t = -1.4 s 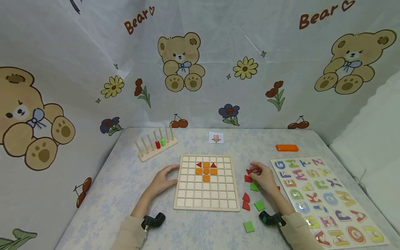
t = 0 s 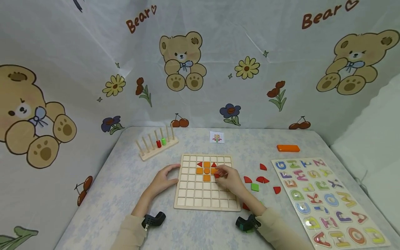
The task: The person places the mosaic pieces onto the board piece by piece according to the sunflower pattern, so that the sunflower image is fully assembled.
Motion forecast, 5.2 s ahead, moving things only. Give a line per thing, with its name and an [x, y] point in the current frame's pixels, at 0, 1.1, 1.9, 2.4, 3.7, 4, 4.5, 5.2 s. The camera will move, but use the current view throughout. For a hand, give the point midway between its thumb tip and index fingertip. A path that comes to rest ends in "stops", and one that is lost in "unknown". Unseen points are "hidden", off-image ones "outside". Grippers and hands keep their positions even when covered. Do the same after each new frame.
red triangle tile: [266, 181] [266, 181] [266, 181] [266, 181] [203, 174] [200, 176] stops
right hand: [217, 175] [221, 175] [266, 178] [267, 178] [202, 173] [200, 175] [199, 175] [224, 173]

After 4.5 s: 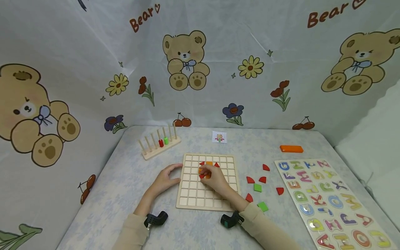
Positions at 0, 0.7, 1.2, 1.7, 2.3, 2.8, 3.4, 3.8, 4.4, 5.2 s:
green square tile: [258, 187] [258, 187] [258, 186] [258, 187] [257, 187] [240, 181] [212, 183] [210, 184] stops
right hand: [202, 175] [227, 173] [256, 182] [260, 185] [259, 184] [242, 180] [213, 181] [211, 183] [213, 182] [256, 187]

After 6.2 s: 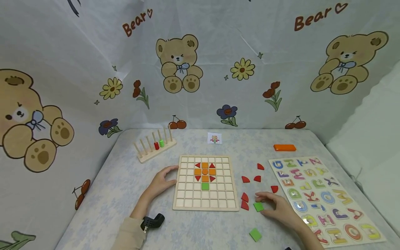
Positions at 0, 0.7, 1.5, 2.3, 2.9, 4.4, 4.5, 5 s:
green square tile: [259, 206] [245, 195] [208, 192] [205, 194] stops
right hand: [259, 204] [246, 192] [209, 192] [207, 192] [232, 190] [250, 221] [250, 222] [254, 227]

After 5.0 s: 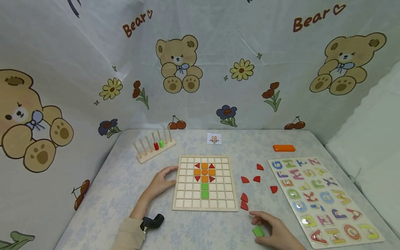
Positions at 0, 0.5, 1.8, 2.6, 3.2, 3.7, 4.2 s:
green square tile: [258, 231] [255, 226] [208, 198] [205, 201] stops
right hand: [254, 228] [253, 223] [208, 198] [204, 202] [206, 201] [227, 182] [246, 177]

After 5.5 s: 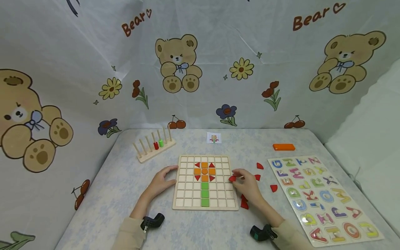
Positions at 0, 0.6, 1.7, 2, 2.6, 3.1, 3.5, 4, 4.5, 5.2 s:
red quarter-circle tile: [233, 179] [213, 185] stops
red quarter-circle tile: [258, 177] [258, 177] [258, 177] [258, 177] [256, 178] [255, 180] [255, 182] [252, 182] [231, 182] [220, 185]
right hand: [235, 178] [215, 184] [224, 179] [240, 177] [256, 175] [254, 178] [253, 180] [251, 180] [229, 181] [218, 183]

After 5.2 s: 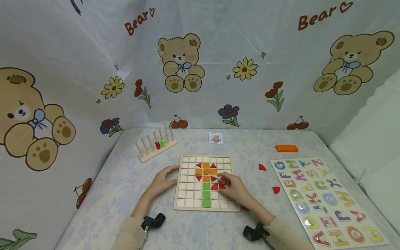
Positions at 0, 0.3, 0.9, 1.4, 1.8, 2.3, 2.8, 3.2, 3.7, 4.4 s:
red quarter-circle tile: [262, 167] [262, 167] [262, 167] [262, 167] [258, 171] [252, 171] [249, 177] [245, 177] [226, 186] [214, 195]
right hand: [220, 184] [219, 185] [244, 169] [262, 166] [257, 169] [252, 172] [250, 174] [246, 175] [225, 185] [215, 192]

